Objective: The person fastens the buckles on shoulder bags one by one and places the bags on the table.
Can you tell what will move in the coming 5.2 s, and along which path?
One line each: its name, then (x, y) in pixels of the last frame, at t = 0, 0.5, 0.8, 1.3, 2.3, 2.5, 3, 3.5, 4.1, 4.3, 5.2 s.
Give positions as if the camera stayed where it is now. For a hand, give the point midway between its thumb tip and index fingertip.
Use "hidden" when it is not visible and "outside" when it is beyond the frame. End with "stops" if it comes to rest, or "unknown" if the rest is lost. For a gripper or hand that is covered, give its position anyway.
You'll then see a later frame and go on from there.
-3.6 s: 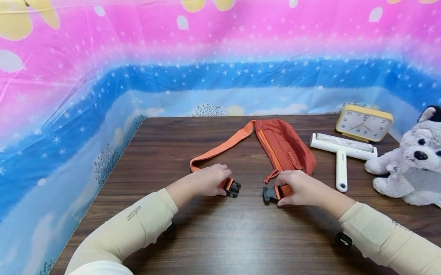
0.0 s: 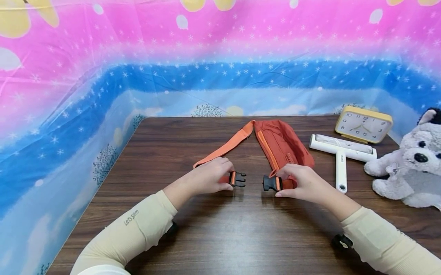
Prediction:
left hand: (228, 180) (229, 180) (230, 180) (232, 180) (235, 180) stops

